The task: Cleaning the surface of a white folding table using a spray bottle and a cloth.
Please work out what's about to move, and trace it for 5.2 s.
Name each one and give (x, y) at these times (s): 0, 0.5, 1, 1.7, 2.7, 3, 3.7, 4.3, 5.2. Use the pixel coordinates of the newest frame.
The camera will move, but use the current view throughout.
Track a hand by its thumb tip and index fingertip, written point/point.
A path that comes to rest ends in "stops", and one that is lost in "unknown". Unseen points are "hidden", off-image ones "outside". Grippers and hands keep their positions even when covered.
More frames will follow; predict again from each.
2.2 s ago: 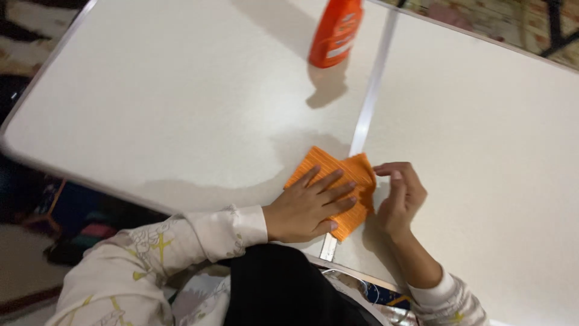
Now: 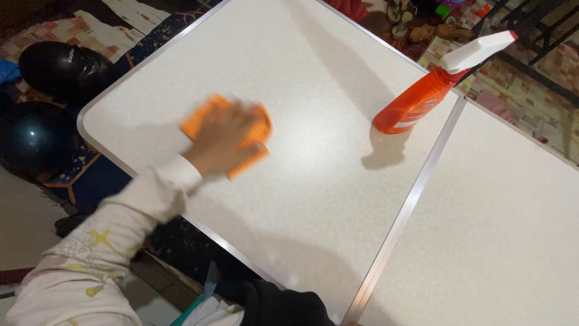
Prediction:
orange cloth: (226, 133) (192, 87) (319, 169) (239, 77) (329, 168) (343, 199) (207, 54) (252, 75) (376, 167)
orange spray bottle: (429, 91) (429, 91) (429, 91) (429, 91) (429, 91) (429, 91) (429, 91) (429, 91) (533, 171)
left hand: (263, 146)/(259, 111) (231, 83)/(214, 54) (348, 198)/(355, 169) (278, 80)/(267, 52) (359, 199)/(367, 168) (359, 234)/(379, 211) (243, 54)/(231, 31) (287, 76)/(274, 49) (402, 196)/(415, 169)

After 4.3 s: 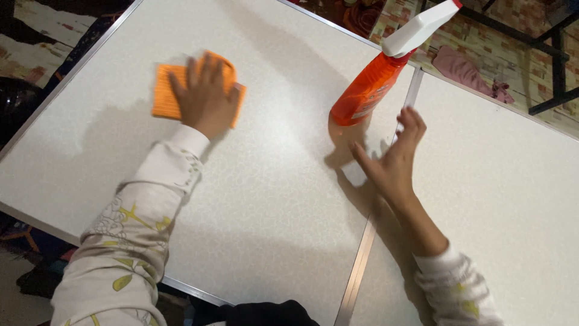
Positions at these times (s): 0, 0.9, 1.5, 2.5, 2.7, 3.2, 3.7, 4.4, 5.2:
orange cloth: (199, 91) (350, 158) (354, 92) (174, 44) (167, 49) (149, 66) (123, 88) (73, 139) (31, 181)
orange spray bottle: (378, 79) (502, 137) (504, 177) (467, 194) (459, 188) (430, 170) (410, 167) (394, 163) (387, 162)
left hand: (236, 82)/(215, 56) (381, 183)/(389, 151) (387, 104)/(386, 75) (204, 31)/(183, 10) (196, 36)/(174, 16) (179, 54)/(158, 34) (156, 78)/(134, 57) (113, 126)/(90, 103) (80, 162)/(50, 140)
right hand: (353, 145)/(401, 109) (417, 142)/(480, 133) (423, 180)/(498, 165) (420, 202)/(482, 174) (413, 197)/(476, 162) (395, 177)/(445, 142) (386, 180)/(414, 143) (376, 175)/(415, 142) (373, 173)/(411, 142)

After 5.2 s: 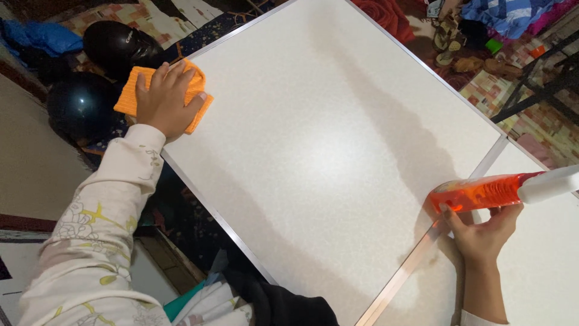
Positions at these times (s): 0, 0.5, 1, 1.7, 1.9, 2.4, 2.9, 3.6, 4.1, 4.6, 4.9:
orange cloth: (164, 96) (172, 104) (222, 121) (294, 69) (309, 54) (341, 42) (395, 75) (435, 131) (358, 69) (312, 52) (348, 69)
orange spray bottle: (496, 191) (496, 192) (496, 188) (506, 184) (507, 184) (506, 183) (508, 185) (509, 186) (509, 188) (520, 184) (524, 181)
left hand: (204, 97)/(188, 70) (210, 106)/(197, 78) (260, 128)/(250, 98) (327, 80)/(323, 53) (342, 63)/(338, 38) (372, 44)/(363, 19) (431, 82)/(426, 56) (461, 157)/(472, 135) (393, 84)/(390, 59) (347, 48)/(326, 25) (381, 77)/(373, 47)
right hand: (444, 205)/(497, 190) (445, 205)/(497, 190) (445, 202)/(496, 187) (446, 205)/(498, 182) (446, 207)/(499, 183) (444, 206)/(496, 182) (443, 205)/(498, 180) (441, 205)/(495, 183) (444, 208)/(496, 186) (451, 202)/(511, 183) (459, 194)/(535, 182)

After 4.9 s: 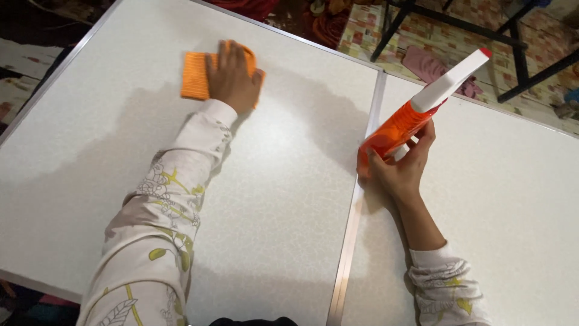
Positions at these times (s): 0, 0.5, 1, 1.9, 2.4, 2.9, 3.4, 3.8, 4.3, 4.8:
orange cloth: (222, 76) (314, 136) (339, 167) (352, 82) (353, 89) (337, 139) (327, 215) (331, 253) (236, 138) (179, 154)
orange spray bottle: (405, 123) (444, 113) (442, 115) (442, 114) (443, 111) (418, 107) stops
left hand: (257, 70)/(235, 43) (348, 158)/(348, 126) (366, 198)/(378, 165) (386, 92)/(382, 67) (387, 100)/(384, 77) (369, 160)/(374, 135) (348, 257)/(365, 227) (349, 303)/(371, 273) (276, 149)/(270, 118) (223, 145)/(198, 118)
right hand: (371, 151)/(422, 114) (396, 134)/(452, 119) (395, 135)/(452, 121) (395, 134)/(457, 119) (397, 133)/(461, 122) (415, 132)/(464, 129) (424, 145)/(456, 132) (418, 145)/(448, 131) (415, 141)/(439, 124) (408, 136)/(431, 119)

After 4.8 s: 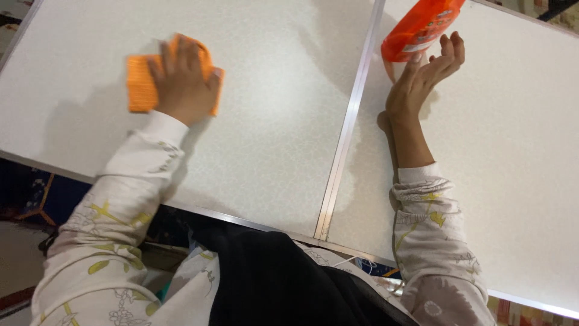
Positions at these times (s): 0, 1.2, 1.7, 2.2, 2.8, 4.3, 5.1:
orange cloth: (174, 80) (249, 174) (170, 156) (104, 141) (54, 130) (59, 39) outside
left hand: (218, 70)/(191, 41) (284, 209)/(289, 169) (217, 164)/(208, 129) (156, 136)/(133, 104) (103, 116)/(75, 91) (105, 27)/(77, 2) outside
right hand: (418, 56)/(446, 37) (416, 54)/(447, 35) (414, 56)/(441, 39) (413, 59)/(440, 38) (412, 60)/(438, 41) (415, 61)/(432, 51) (336, 87)/(345, 71)

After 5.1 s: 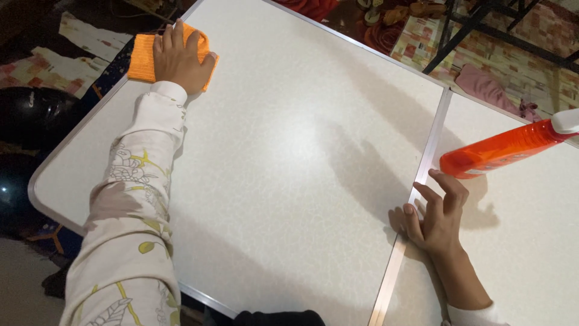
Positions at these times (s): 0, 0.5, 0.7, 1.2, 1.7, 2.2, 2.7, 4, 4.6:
orange cloth: (172, 58) (198, 44) (205, 38) (229, 32) (295, 49) (358, 79) (393, 95) (276, 67) (208, 53)
left hand: (213, 55)/(195, 31) (235, 39)/(217, 17) (242, 32)/(224, 13) (266, 19)/outside (334, 45)/(318, 21) (396, 82)/(384, 56) (432, 104)/(423, 78) (314, 77)/(310, 54) (243, 42)/(221, 22)
right hand: (407, 201)/(418, 186) (414, 204)/(422, 192) (416, 206)/(425, 194) (414, 206)/(420, 195) (409, 204)/(416, 188) (404, 201)/(412, 189) (397, 200)/(404, 182) stops

